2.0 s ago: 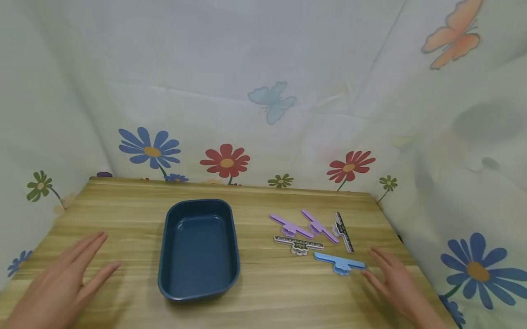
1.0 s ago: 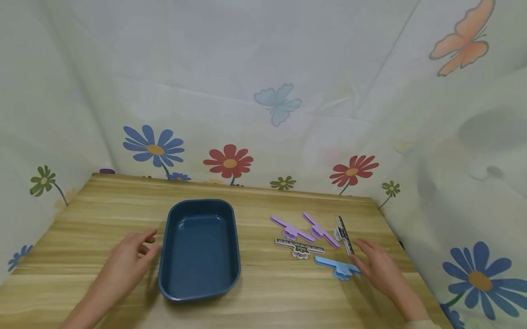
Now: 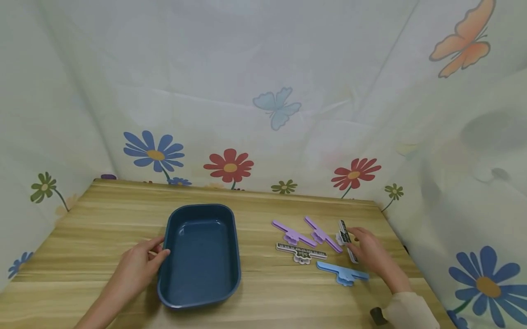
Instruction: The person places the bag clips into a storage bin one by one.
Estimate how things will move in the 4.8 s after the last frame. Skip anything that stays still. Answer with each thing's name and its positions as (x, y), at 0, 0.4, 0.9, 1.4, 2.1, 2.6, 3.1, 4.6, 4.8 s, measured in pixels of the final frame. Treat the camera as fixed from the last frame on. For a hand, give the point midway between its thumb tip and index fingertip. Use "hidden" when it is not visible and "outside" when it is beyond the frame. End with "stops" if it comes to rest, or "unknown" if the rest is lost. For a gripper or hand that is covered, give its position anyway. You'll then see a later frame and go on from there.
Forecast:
black-and-white piano-pattern bag clip: (345, 239) (345, 239) (345, 239) (346, 239) (348, 239) (355, 233) (363, 214) (384, 189) (379, 189)
right hand: (339, 235) (336, 234) (334, 235) (334, 235) (337, 233) (344, 225) (352, 205) (373, 183) (369, 183)

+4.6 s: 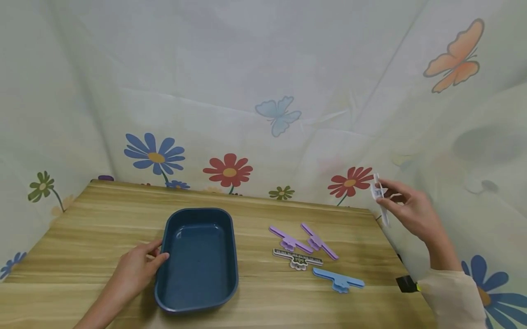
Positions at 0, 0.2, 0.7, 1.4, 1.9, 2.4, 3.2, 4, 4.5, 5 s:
black-and-white piano-pattern bag clip: (380, 196) (375, 196) (359, 195) (330, 192) (306, 190) (280, 192) (243, 196) (217, 200) (210, 200) (207, 203)
right hand: (369, 190) (365, 190) (349, 190) (320, 187) (296, 184) (270, 186) (233, 190) (205, 194) (199, 193) (197, 197)

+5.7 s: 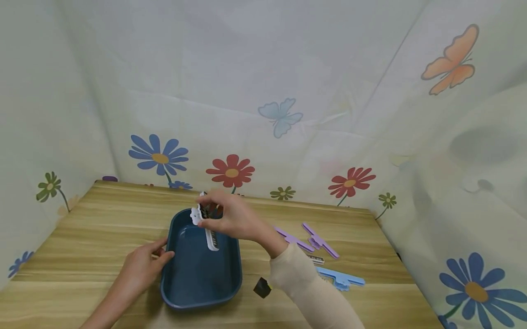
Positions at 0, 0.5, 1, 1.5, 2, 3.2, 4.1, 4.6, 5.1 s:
black-and-white piano-pattern bag clip: (204, 219) (199, 240) (196, 251) (195, 259) (194, 266) stops
right hand: (195, 213) (188, 232) (185, 243) (185, 251) (184, 254) (188, 220) (200, 189) (231, 185) (261, 185)

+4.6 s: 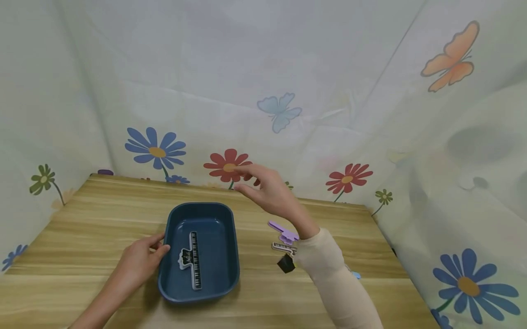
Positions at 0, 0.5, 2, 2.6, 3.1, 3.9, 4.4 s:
right hand: (229, 180) (260, 180) (327, 195) (325, 198) (319, 206) (304, 231) (296, 245)

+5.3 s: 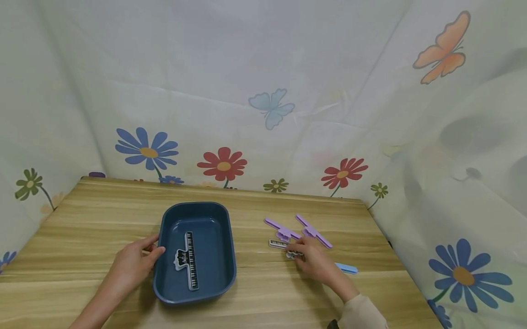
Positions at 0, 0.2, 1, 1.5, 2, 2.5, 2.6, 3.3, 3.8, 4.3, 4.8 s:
black-and-white piano-pattern bag clip: (292, 248) (292, 247) (292, 247) (290, 250) (291, 247) (293, 244) (294, 243) (300, 232) (308, 217) (316, 207) (324, 199)
right hand: (286, 251) (288, 251) (286, 249) (284, 248) (284, 243) (287, 239) (287, 238) (294, 225) (303, 210) (312, 200) (320, 193)

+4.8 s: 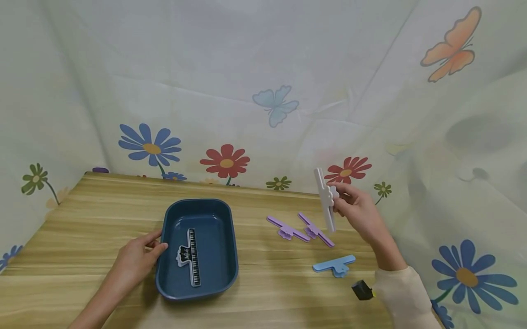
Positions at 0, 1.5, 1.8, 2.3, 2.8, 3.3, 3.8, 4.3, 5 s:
black-and-white piano-pattern bag clip: (327, 198) (326, 199) (319, 198) (310, 200) (302, 198) (294, 197) (286, 198) (272, 198) (245, 201)
right hand: (323, 192) (320, 192) (315, 191) (306, 192) (297, 190) (289, 189) (281, 189) (267, 190) (242, 193)

